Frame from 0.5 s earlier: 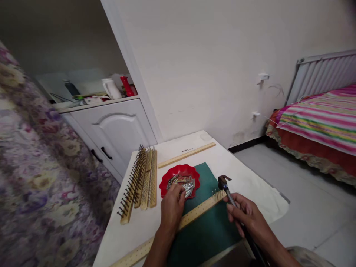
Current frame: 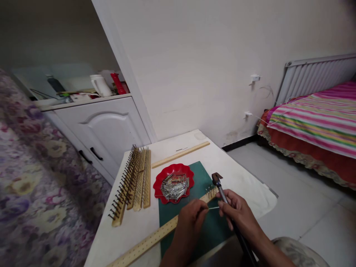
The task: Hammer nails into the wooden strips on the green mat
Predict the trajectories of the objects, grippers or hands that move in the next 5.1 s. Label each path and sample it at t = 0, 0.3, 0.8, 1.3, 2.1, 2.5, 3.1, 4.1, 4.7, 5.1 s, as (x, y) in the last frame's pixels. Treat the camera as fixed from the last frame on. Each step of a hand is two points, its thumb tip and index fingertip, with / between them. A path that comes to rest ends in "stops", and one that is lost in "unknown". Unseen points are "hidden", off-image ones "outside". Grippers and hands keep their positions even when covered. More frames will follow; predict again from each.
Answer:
claw hammer with black handle: (230, 211) (228, 211) (233, 209) (231, 210) (220, 214) (223, 211) (225, 211) (225, 211) (229, 212) (231, 211)
steel nail: (213, 208) (212, 206) (199, 193) (200, 194) (202, 196) (203, 195) hidden hidden hidden hidden
left hand: (207, 210)/(208, 215) (208, 205)/(207, 205) (202, 193)/(202, 195) (202, 194)/(204, 195) (201, 196)/(203, 197) (202, 197)/(205, 197) (178, 191)/(180, 193) (179, 188)/(180, 190) (212, 212)/(217, 216) (216, 211)/(215, 214)
right hand: (218, 201)/(218, 198) (216, 203)/(217, 200) (223, 198)/(220, 196) (221, 201)/(219, 199) (209, 207)/(209, 207) (214, 206)/(211, 205) (216, 206)/(214, 206) (215, 206)/(214, 205) (217, 205)/(216, 201) (221, 203)/(218, 198)

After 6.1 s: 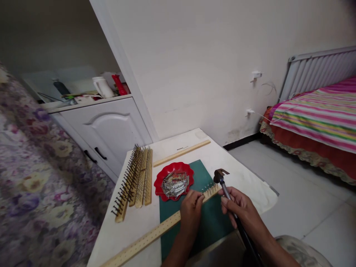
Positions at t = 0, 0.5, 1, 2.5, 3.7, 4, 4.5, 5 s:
claw hammer with black handle: (233, 207) (232, 208) (222, 214) (228, 207) (228, 208) (235, 205) (229, 204) (221, 205)
long wooden strip with holes: (162, 228) (162, 228) (162, 228) (162, 228) (162, 228) (152, 235) (150, 237) (155, 232)
left hand: (202, 195)/(205, 199) (203, 196)/(206, 199) (203, 196)/(205, 200) (203, 198)/(205, 200) (203, 197)/(206, 201) (199, 204)/(202, 203) (194, 211)/(200, 205) (178, 198)/(184, 196)
right hand: (222, 196)/(220, 194) (220, 197)/(219, 194) (214, 205)/(210, 207) (221, 198)/(216, 198) (222, 198)/(216, 199) (227, 194)/(221, 194) (222, 193)/(217, 194) (214, 199)/(210, 200)

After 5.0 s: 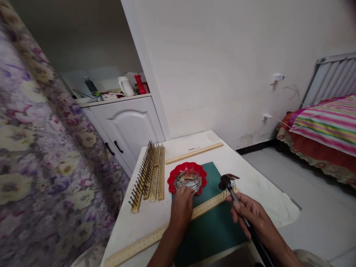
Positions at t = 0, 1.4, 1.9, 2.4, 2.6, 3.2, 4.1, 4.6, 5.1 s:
claw hammer with black handle: (241, 209) (234, 211) (238, 215) (251, 212) (253, 212) (251, 212) (237, 213) (246, 211) (243, 212)
steel nail: hidden (201, 188) (220, 213) (215, 195) (216, 192) (217, 192) (217, 193) (217, 195) hidden
left hand: (193, 196)/(198, 195) (201, 195)/(203, 199) (220, 214)/(220, 218) (216, 195)/(218, 200) (217, 191)/(220, 195) (218, 190)/(220, 195) (216, 193)/(219, 197) (215, 199)/(219, 197) (191, 189)/(192, 190)
right hand: (234, 202)/(229, 202) (221, 203)/(222, 198) (225, 208)/(226, 200) (238, 199)/(236, 195) (242, 199)/(239, 195) (240, 201)/(236, 197) (228, 201)/(223, 202) (237, 199)/(233, 199) (234, 202)/(230, 203)

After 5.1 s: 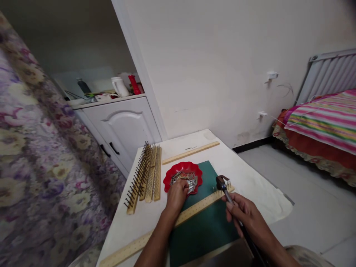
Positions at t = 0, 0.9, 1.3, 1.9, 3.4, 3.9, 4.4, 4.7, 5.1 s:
claw hammer with black handle: (235, 210) (234, 210) (235, 211) (247, 210) (238, 211) (235, 210) (232, 210) stops
steel nail: hidden (191, 184) (207, 200) (212, 193) (214, 193) hidden hidden hidden hidden
left hand: (186, 189)/(188, 190) (190, 187)/(191, 190) (211, 203)/(211, 202) (214, 193)/(216, 195) (213, 195)/(217, 197) (183, 190)/(186, 191) (184, 187)/(184, 187) (184, 185)/(186, 187) (194, 188)/(197, 189)
right hand: (226, 201)/(223, 201) (223, 203)/(222, 200) (224, 201)/(222, 199) (237, 198)/(234, 198) (228, 202)/(225, 202) (227, 204)/(224, 204) (224, 204)/(222, 204) (224, 205)/(221, 204) (221, 205)/(220, 202)

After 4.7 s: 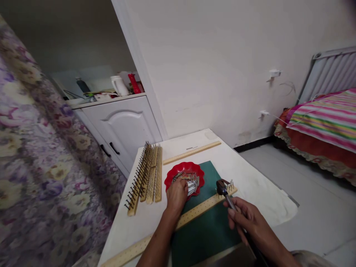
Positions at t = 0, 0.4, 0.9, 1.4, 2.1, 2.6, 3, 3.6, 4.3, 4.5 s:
claw hammer with black handle: (236, 213) (236, 213) (241, 215) (243, 213) (247, 212) (245, 213) (236, 216) stops
steel nail: hidden (195, 187) (225, 212) (224, 211) (209, 194) (211, 194) (213, 194) (212, 195) hidden hidden
left hand: (186, 186)/(187, 188) (196, 189)/(199, 190) (224, 213)/(225, 216) (221, 211)/(223, 212) (212, 193)/(213, 194) (212, 194)/(215, 195) (212, 195)/(215, 198) (211, 196)/(215, 198) (177, 189)/(178, 191) (179, 190)/(179, 192)
right hand: (228, 208)/(225, 206) (225, 208)/(224, 205) (226, 207)/(227, 200) (229, 207)/(229, 199) (235, 200)/(234, 199) (233, 203)/(231, 201) (224, 206)/(222, 207) (222, 207)/(220, 207) (226, 210)/(224, 208) (225, 211)/(223, 208)

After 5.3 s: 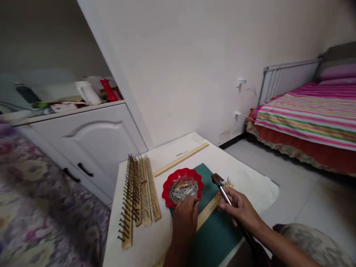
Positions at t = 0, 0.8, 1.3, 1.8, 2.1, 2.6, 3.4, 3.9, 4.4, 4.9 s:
claw hammer with black handle: (233, 209) (229, 214) (250, 205) (253, 203) (252, 205) (245, 211) (245, 208) (243, 211) stops
steel nail: (197, 200) (210, 210) (211, 203) (215, 196) (216, 197) (217, 196) (217, 195) (217, 198) (218, 198) hidden
left hand: (196, 203)/(199, 205) (211, 211)/(210, 209) (212, 203)/(215, 204) (216, 197)/(219, 199) (217, 198)/(220, 200) (217, 198)/(220, 202) (217, 199)/(220, 203) (217, 200)/(220, 205) (217, 201)/(221, 203) (190, 205)/(193, 205)
right hand: (219, 204)/(219, 196) (214, 206)/(215, 198) (236, 193)/(235, 191) (241, 195)/(239, 194) (240, 196)/(238, 194) (235, 206)/(231, 205) (235, 206)/(230, 203) (233, 209)/(230, 208) stops

